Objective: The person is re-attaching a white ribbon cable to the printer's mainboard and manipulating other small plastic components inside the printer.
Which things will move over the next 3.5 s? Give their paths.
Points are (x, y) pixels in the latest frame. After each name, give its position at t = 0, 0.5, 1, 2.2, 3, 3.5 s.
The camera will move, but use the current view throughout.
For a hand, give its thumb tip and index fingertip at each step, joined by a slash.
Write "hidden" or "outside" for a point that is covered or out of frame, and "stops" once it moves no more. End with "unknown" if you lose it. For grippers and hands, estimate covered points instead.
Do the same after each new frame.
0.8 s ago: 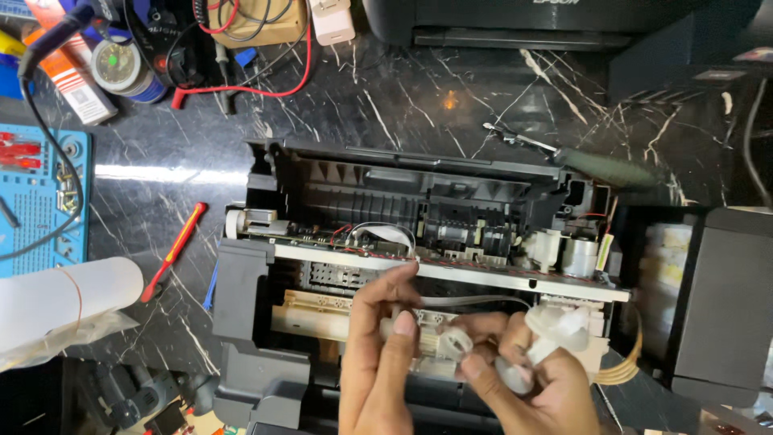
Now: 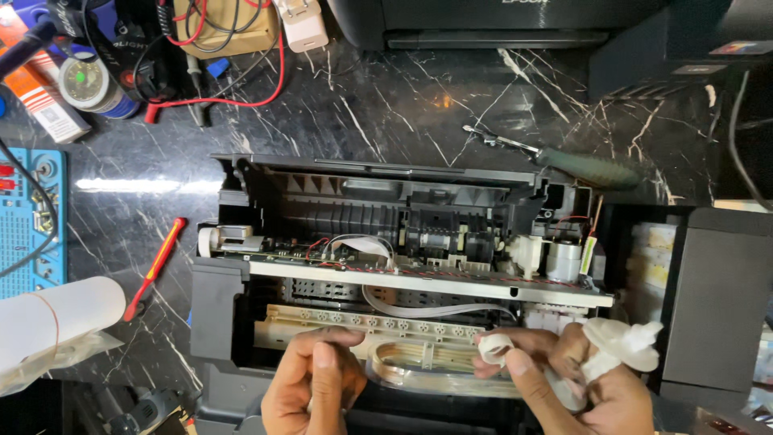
white plastic gear shaft with discs: (606, 356) (541, 371) (565, 353) (566, 379) (532, 367) (553, 347)
small white plastic ring clip: (494, 348) (450, 350) (468, 339) (448, 355) (400, 343) (409, 346)
short whitish flexible tube: (391, 361) (406, 373) (432, 368) (387, 369) (353, 352) (352, 350)
left hand: (326, 352)/(360, 346) (454, 358)/(459, 336) (480, 350)/(485, 332) (434, 362)/(444, 356) (393, 357)/(402, 340) (400, 340)/(416, 327)
right hand: (530, 368)/(541, 371) (477, 366)/(509, 390) (490, 359)/(530, 367) (470, 366)/(521, 399) (481, 383)/(455, 351) (497, 398)/(538, 391)

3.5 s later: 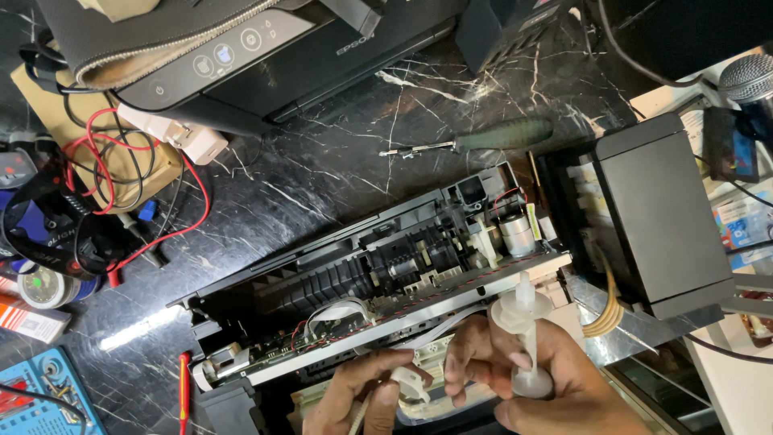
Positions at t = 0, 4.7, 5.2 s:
left hand: (397, 384)/(410, 361) outside outside

